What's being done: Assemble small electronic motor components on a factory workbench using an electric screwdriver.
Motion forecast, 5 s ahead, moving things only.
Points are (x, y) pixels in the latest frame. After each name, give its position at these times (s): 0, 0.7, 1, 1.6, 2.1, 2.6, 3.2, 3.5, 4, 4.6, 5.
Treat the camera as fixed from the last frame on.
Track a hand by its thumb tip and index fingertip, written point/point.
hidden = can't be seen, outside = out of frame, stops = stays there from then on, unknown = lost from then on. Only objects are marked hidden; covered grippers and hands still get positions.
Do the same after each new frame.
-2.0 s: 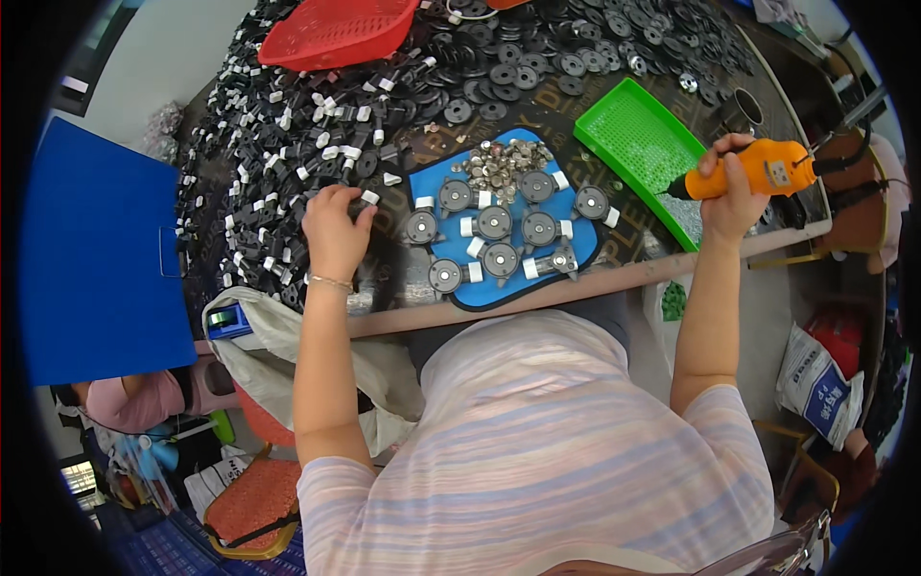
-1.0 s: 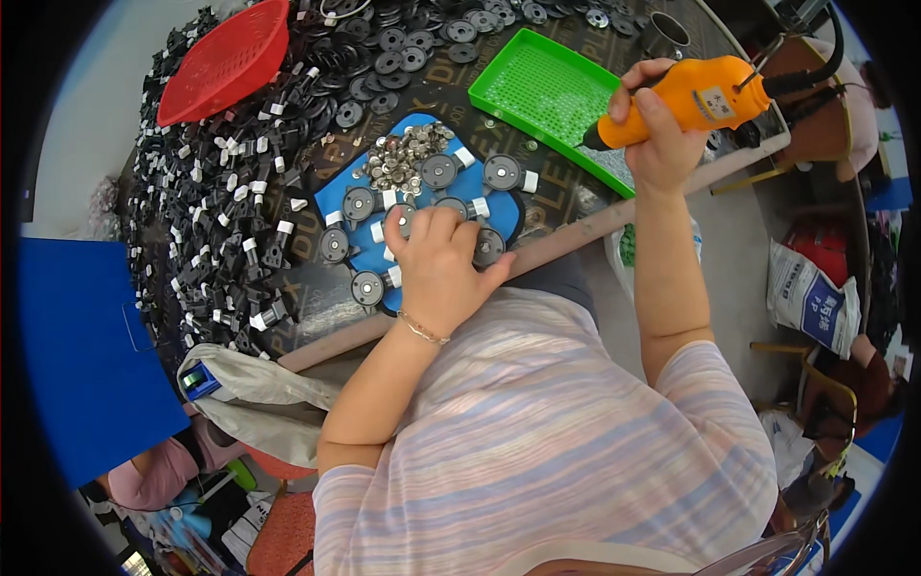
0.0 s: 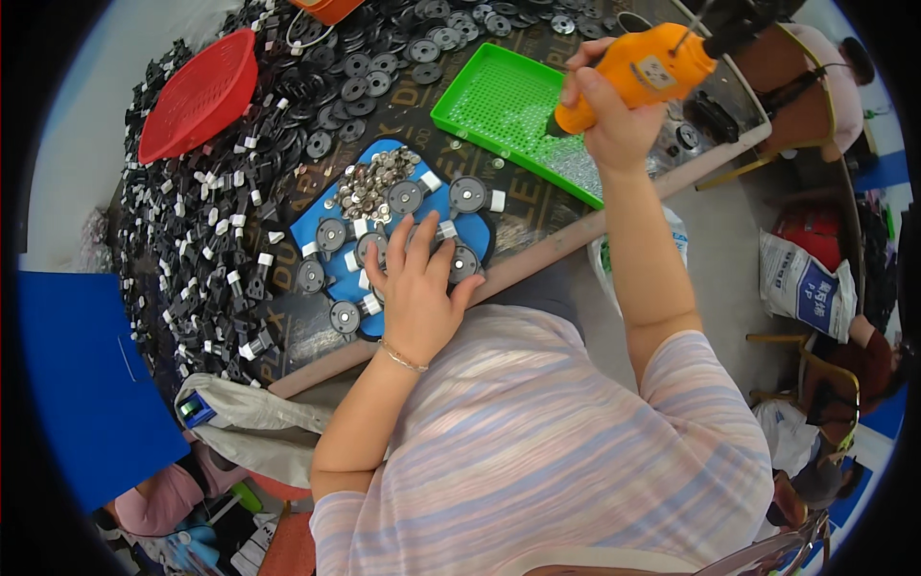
orange electric screwdriver: (636, 75) (615, 69) (606, 67) (605, 60) (573, 160) (523, 169) (619, 60) (604, 60) (601, 58) (590, 179) (560, 200)

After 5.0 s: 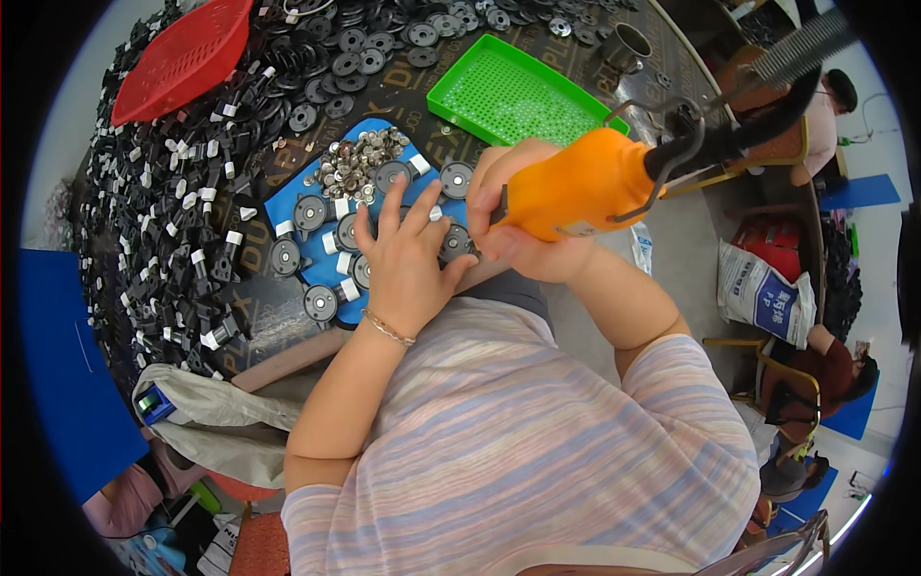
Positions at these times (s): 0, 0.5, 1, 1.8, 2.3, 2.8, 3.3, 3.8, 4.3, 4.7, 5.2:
orange electric screwdriver: (576, 187) (679, 111) (626, 65) (679, 93) (606, 142) (622, 142) (658, 84) (632, 70) (620, 67) (617, 79) (540, 80)
round black motor with white connector: (455, 243) (455, 241) (492, 218) (493, 210) (496, 217) (500, 213) stops
left hand: (465, 258)/(446, 229) (467, 257)/(445, 232) (518, 225)/(475, 208) (496, 236)/(489, 188) (495, 227)/(497, 199) (493, 225)/(497, 193) (464, 205)/(455, 153) (462, 204)/(461, 163) (470, 203)/(463, 163) stops
right hand: (478, 241)/(484, 192) (622, 130)/(615, 80) (577, 61)/(591, 43) (630, 89)/(627, 59) (530, 178)/(534, 138) (565, 209)/(542, 146) (603, 80)/(614, 53) (581, 68)/(592, 43) (572, 63)/(583, 45) (545, 91)/(551, 52) (469, 118)/(475, 74)

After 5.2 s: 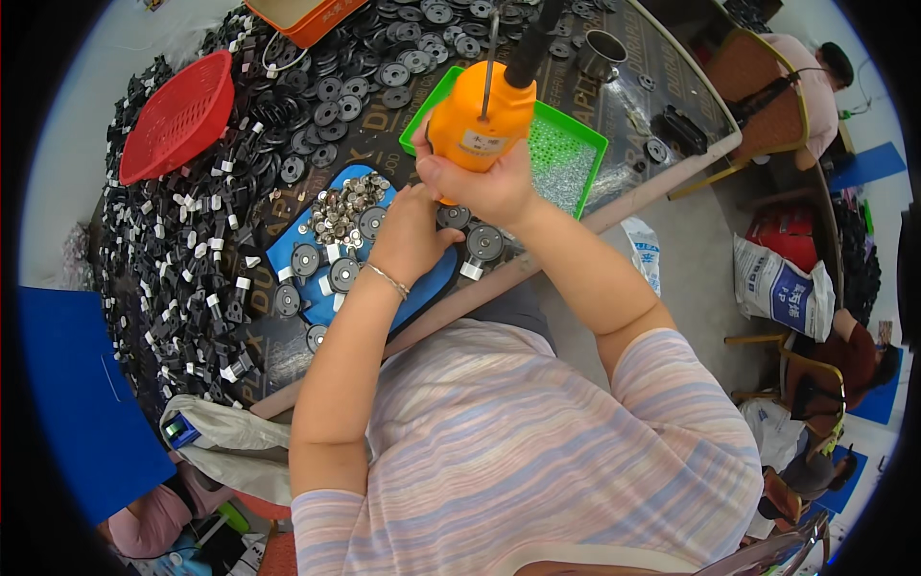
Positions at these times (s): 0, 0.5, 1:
orange electric screwdriver: (481, 121) (590, 77) (585, 81)
right hand: (416, 172)/(419, 126) (533, 85)/(544, 59) (532, 87)/(542, 65)

